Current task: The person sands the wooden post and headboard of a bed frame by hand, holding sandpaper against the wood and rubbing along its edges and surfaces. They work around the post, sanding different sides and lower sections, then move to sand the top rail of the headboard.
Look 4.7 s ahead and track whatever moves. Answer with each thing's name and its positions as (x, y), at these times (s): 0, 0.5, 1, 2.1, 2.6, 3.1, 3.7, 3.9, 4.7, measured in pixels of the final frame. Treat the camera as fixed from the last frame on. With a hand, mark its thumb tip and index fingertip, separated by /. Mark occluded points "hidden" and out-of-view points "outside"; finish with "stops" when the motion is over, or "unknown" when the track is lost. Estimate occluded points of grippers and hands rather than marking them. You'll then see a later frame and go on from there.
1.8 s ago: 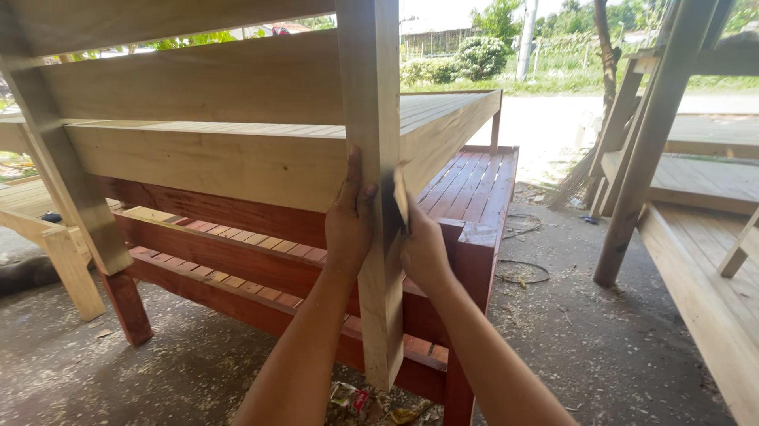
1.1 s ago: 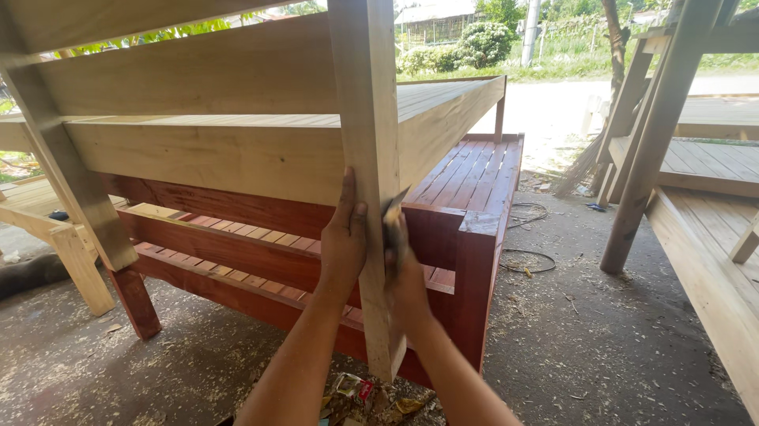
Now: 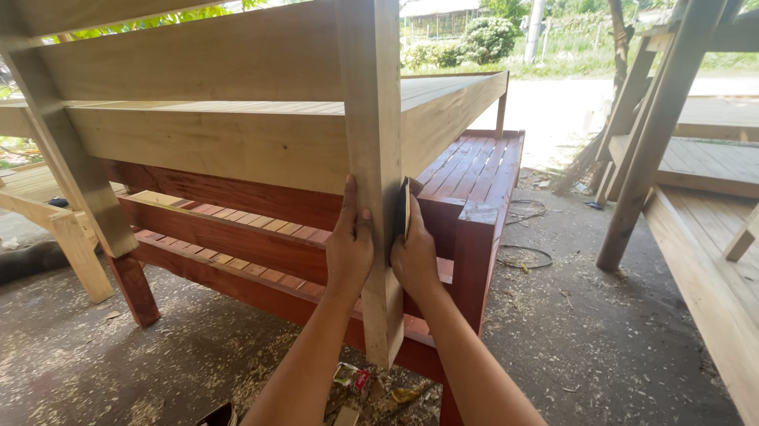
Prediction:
black sandpaper sheet with tan backing: (404, 211) (403, 235) (403, 246) (402, 277) (404, 323) (404, 316) (403, 327) (406, 326) (404, 303)
left hand: (365, 216)/(348, 184) (370, 213)/(349, 178) (362, 221)/(346, 189) (365, 224)/(349, 189) (367, 287)/(357, 268) (367, 301)/(368, 300) stops
right hand: (404, 233)/(408, 187) (405, 261)/(395, 228) (404, 271)/(405, 224) (397, 293)/(393, 256) (400, 332)/(396, 300) (399, 342)/(392, 313) (400, 344)/(391, 315) (400, 345)/(388, 325) (398, 322)/(395, 275)

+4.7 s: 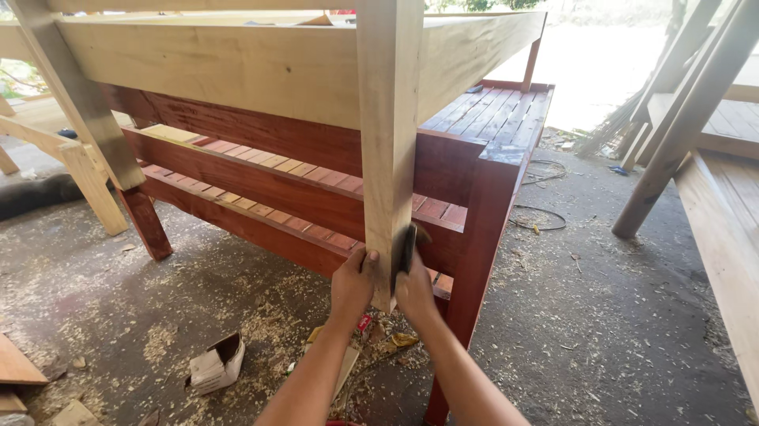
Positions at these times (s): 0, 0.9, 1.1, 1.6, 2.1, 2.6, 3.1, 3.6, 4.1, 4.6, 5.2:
black sandpaper sheet with tan backing: (409, 248) (413, 67) (397, 143) (386, 159) (408, 181) (409, 123) (425, 18) outside (399, 60) (412, 96) (421, 71)
left hand: (374, 250)/(372, 249) (372, 251)/(373, 249) (371, 254)/(371, 254) (375, 247)/(375, 245) (374, 251)/(374, 234) (376, 110)/(355, 83) (376, 116)/(360, 93) (378, 118)/(362, 98) (368, 128)/(364, 101) (366, 139)/(363, 116) (363, 143)/(357, 122)
right hand: (402, 268)/(402, 220) (404, 113)/(399, 72) (397, 181)/(404, 124) (381, 172)/(393, 131) (397, 175)/(393, 164) (398, 112)/(395, 119) (407, 36)/(402, 73) (405, 23)/(397, 49) (387, 82)/(390, 41) (404, 92)/(397, 100) (409, 83)/(400, 105)

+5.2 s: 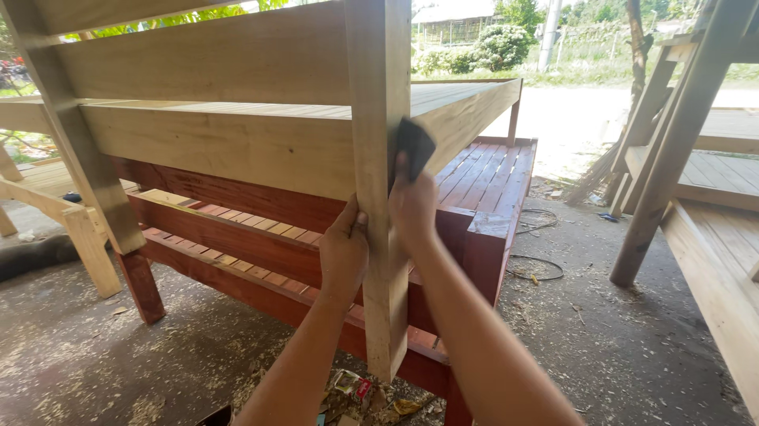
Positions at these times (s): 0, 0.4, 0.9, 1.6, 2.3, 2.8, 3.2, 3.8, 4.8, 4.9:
black sandpaper sheet with tan backing: (413, 148) (398, 219) (405, 204) (385, 257) (396, 252) (411, 271) (409, 273) (406, 327) (412, 349) (412, 331)
left hand: (361, 213)/(355, 194) (359, 214)/(355, 192) (360, 213)/(354, 194) (360, 221)/(358, 203) (362, 248)/(363, 231) (366, 278)/(364, 265) (367, 281)/(367, 268) (365, 293)/(364, 279) (362, 299)/(368, 290) (361, 298)/(368, 290)
right hand: (402, 159)/(395, 176) (389, 214)/(383, 211) (396, 214)/(390, 228) (381, 263)/(394, 233) (382, 270)/(379, 262) (396, 276)/(387, 294) (397, 279)/(388, 296) (395, 311)/(394, 304) (400, 333)/(389, 351) (402, 317)/(393, 322)

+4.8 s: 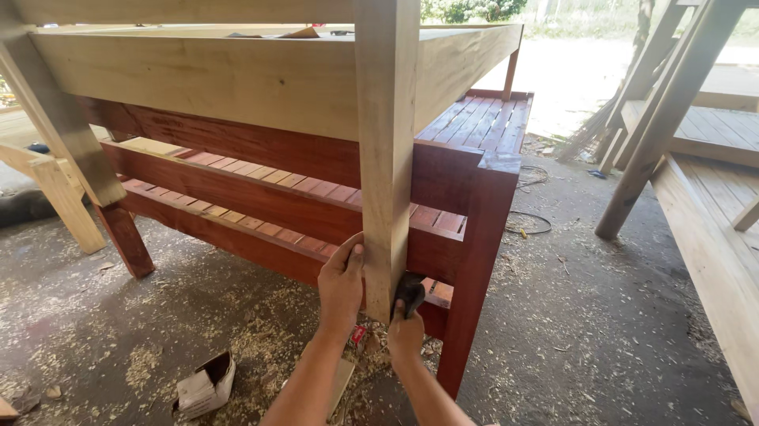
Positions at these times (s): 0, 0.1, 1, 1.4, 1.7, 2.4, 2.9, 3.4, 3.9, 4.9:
black sandpaper sheet with tan backing: (409, 293) (410, 276) (411, 246) (403, 272) (399, 306) (385, 276) (381, 285) (364, 252) (375, 231) (362, 151)
left hand: (360, 245)/(365, 237) (359, 244)/(365, 236) (370, 252)/(368, 238) (368, 250)/(367, 238) (369, 251)/(368, 239) (360, 255)/(365, 249) (364, 271)/(381, 266) (353, 245)/(363, 263) (406, 242)/(409, 205) (393, 163)/(408, 120)
right hand: (397, 278)/(386, 296) (400, 261)/(391, 267) (390, 243)/(382, 256) (389, 259)/(374, 276) (383, 283)/(380, 285) (397, 277)/(385, 263) (399, 276)/(383, 271) (419, 262)/(408, 262) (433, 177)/(425, 170) (440, 107)/(409, 112)

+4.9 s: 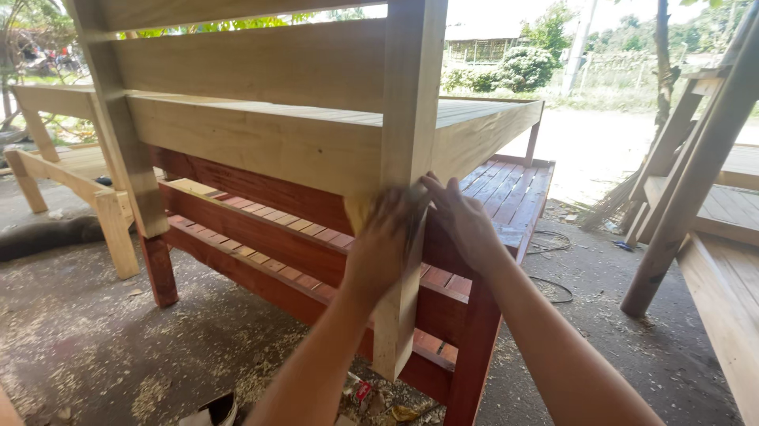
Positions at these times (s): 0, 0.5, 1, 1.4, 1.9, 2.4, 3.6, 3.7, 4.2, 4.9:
black sandpaper sheet with tan backing: (383, 215) (376, 283) (376, 290) (380, 283) (378, 285) (380, 325) (373, 321) (374, 338) (372, 382) (375, 348)
left hand: (409, 228)/(426, 192) (396, 302)/(411, 274) (404, 310)/(424, 279) (398, 301)/(414, 277) (400, 322)/(414, 296) (390, 358)/(408, 335) (382, 355)/(407, 333) (383, 361)/(411, 342) (389, 381)/(402, 352) (390, 377)/(414, 352)
right hand: (455, 182)/(428, 182) (448, 202)/(428, 195) (442, 226)/(426, 213) (430, 266)/(419, 260) (422, 286)/(412, 281) (436, 286)/(420, 282) (430, 326)/(412, 329) (430, 328)/(413, 331) (432, 328)/(412, 330) (434, 328)/(418, 332)

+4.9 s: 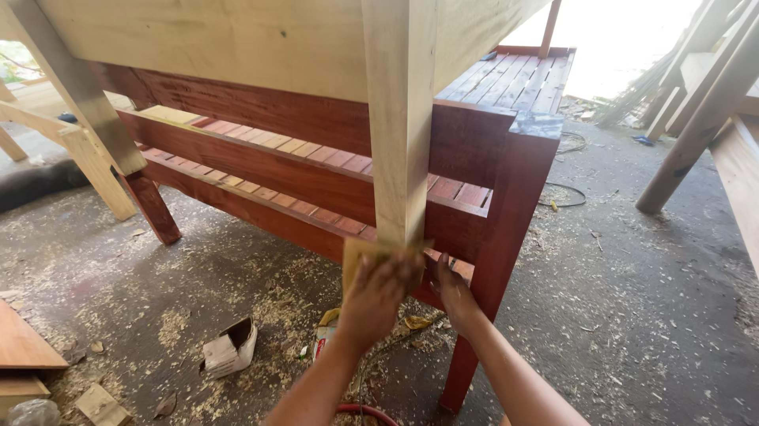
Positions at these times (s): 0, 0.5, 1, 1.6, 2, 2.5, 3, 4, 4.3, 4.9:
black sandpaper sheet with tan backing: (381, 269) (382, 284) (383, 300) (380, 273) (377, 209) (384, 221) (381, 269) (355, 224) (394, 216) (392, 215)
left hand: (398, 296)/(422, 270) (393, 289)/(415, 262) (389, 322)/(402, 305) (395, 308)/(412, 281) (385, 237)/(400, 215) (395, 255)/(419, 233) (397, 298)/(420, 270) (375, 259)/(397, 237) (425, 238)/(442, 207) (419, 259)/(435, 234)
right hand: (443, 243)/(425, 249) (443, 245)/(421, 250) (448, 247)/(423, 249) (447, 253)/(421, 265) (443, 251)/(422, 252) stops

